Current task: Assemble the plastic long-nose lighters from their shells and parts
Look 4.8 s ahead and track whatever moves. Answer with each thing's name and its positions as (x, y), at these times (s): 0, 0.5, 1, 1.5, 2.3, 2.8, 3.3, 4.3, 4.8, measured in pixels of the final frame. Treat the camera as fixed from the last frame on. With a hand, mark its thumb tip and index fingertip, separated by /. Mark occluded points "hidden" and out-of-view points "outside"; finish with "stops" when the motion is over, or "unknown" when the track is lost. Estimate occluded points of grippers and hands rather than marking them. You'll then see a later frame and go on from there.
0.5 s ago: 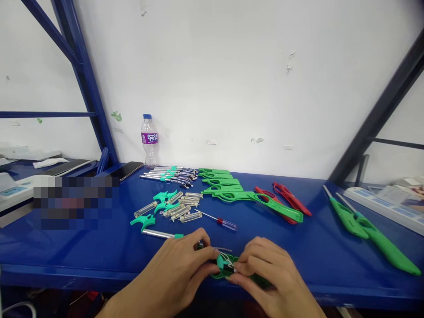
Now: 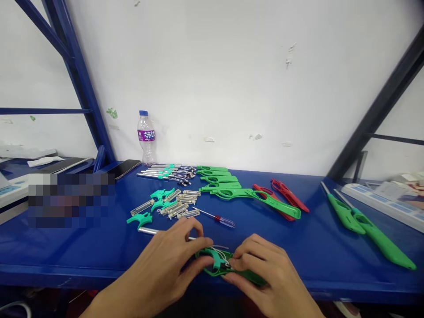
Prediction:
metal nozzle tube with teal collar: (167, 234) (168, 239) (168, 242) (169, 245) (169, 248) stops
left hand: (206, 254)/(215, 248) (180, 238)/(185, 242) (182, 243)/(184, 249) (182, 240)/(188, 254) (176, 244)/(187, 257) (183, 242)/(195, 251) (185, 244)/(200, 252) (170, 253)/(210, 255) (166, 257)/(214, 251)
right hand: (225, 275)/(236, 278) (225, 273)/(223, 257) (225, 271)/(226, 264) (226, 269)/(226, 266) (226, 270)/(227, 267) (236, 251)/(219, 234) (236, 252)/(221, 250) (237, 252)/(221, 258) (235, 249)/(221, 256)

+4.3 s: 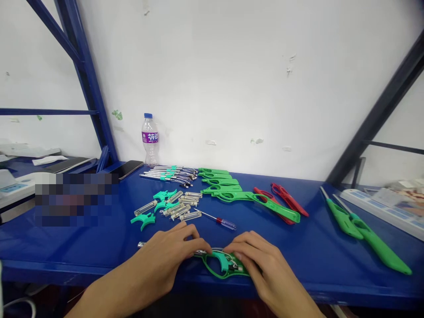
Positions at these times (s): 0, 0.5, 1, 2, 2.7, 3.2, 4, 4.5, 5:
left hand: (173, 252)/(212, 255) (169, 256)/(216, 252) (210, 256)/(217, 256) (207, 247)/(216, 253) (206, 246)/(219, 253) (208, 247)/(219, 253) (208, 249)/(220, 259) (210, 250)/(219, 257) (205, 247)/(214, 252)
right hand: (238, 253)/(223, 259) (237, 250)/(223, 257) (236, 251)/(218, 253) (237, 253)/(217, 252) (237, 253)/(217, 254) (237, 253)/(217, 252) (243, 253)/(226, 256) (245, 256)/(224, 255) (244, 250)/(230, 246)

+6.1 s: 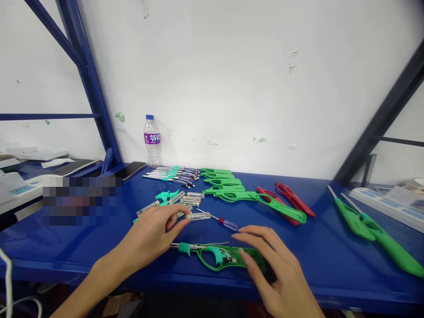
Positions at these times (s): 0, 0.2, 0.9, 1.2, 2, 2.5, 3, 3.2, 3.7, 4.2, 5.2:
clear plastic gas tank: (198, 216) (225, 244) (249, 242) (250, 243) (247, 244) (245, 245) (240, 260) (240, 259) (240, 259) (238, 270) (237, 266)
left hand: (188, 218)/(189, 217) (208, 245)/(212, 242) (185, 213)/(192, 209) (184, 219)/(194, 216) (188, 222)/(188, 229) (193, 228)/(197, 234) (216, 245)/(230, 250) (220, 249)/(233, 255) (224, 252)/(228, 262) (217, 270)/(215, 302) (219, 272)/(209, 306)
right hand: (245, 253)/(234, 239) (236, 266)/(231, 235) (258, 247)/(242, 235) (258, 249)/(241, 236) (254, 246)/(238, 236) (248, 249)/(236, 240) (247, 260)/(237, 258) (247, 259)/(235, 255) (246, 262)/(235, 262) (249, 271)/(240, 276) (250, 269)/(235, 272)

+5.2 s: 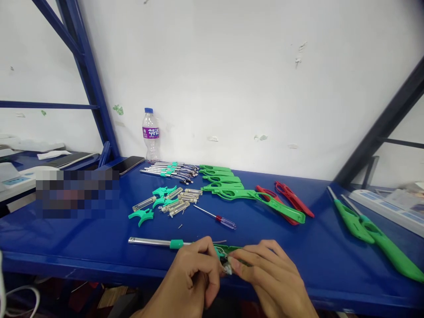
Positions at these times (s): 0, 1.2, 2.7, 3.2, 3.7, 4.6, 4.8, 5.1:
green lighter shell half with teal trigger: (229, 256) (229, 259) (230, 265) stops
clear plastic gas tank: (234, 266) (245, 252) (238, 261) (238, 258) (237, 261) stops
left hand: (214, 271)/(204, 307) (205, 245)/(213, 253) (216, 251)/(227, 258) stops
right hand: (247, 271)/(231, 272) (236, 253)/(233, 255) (231, 260)/(221, 249) (233, 261)/(222, 249) (232, 262)/(221, 250) (232, 262)/(221, 243) (235, 263)/(222, 248) (234, 260)/(226, 255)

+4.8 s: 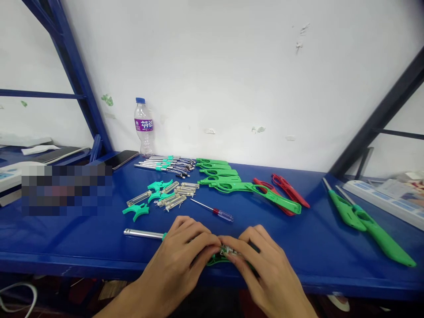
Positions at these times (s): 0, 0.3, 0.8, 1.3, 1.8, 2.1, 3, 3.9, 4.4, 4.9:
clear plastic gas tank: (234, 252) (237, 252) (234, 253) (234, 255) (233, 254) (234, 255) (243, 253) (238, 254) (242, 254) (240, 243)
left hand: (215, 242)/(222, 249) (213, 242)/(224, 249) (214, 242)/(222, 250) (213, 242)/(221, 254) (213, 245)/(222, 250) (212, 250)/(223, 252) (210, 239)/(221, 241) (212, 247)/(223, 250) (208, 246)/(221, 249) (208, 242)/(221, 236)
right hand: (232, 253)/(219, 240) (231, 251)/(223, 246) (231, 253)/(219, 240) (231, 253)/(217, 234) (233, 252)/(217, 232) (234, 252)/(217, 234) (240, 248)/(233, 249) (237, 254)/(233, 255) (233, 253)/(231, 250) (236, 240)/(231, 237)

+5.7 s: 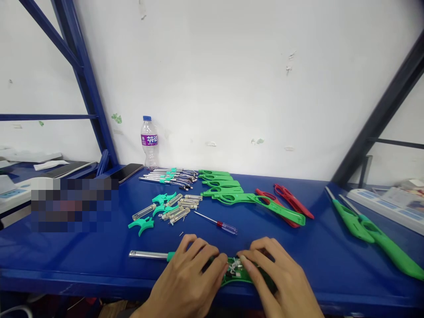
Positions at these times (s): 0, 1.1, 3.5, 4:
left hand: (221, 262)/(228, 261) (227, 262)/(230, 265) (188, 252)/(191, 264) (175, 252)/(207, 262)
right hand: (247, 259)/(238, 260) (243, 263)/(235, 260) (235, 274)/(232, 259) (237, 274)/(231, 260)

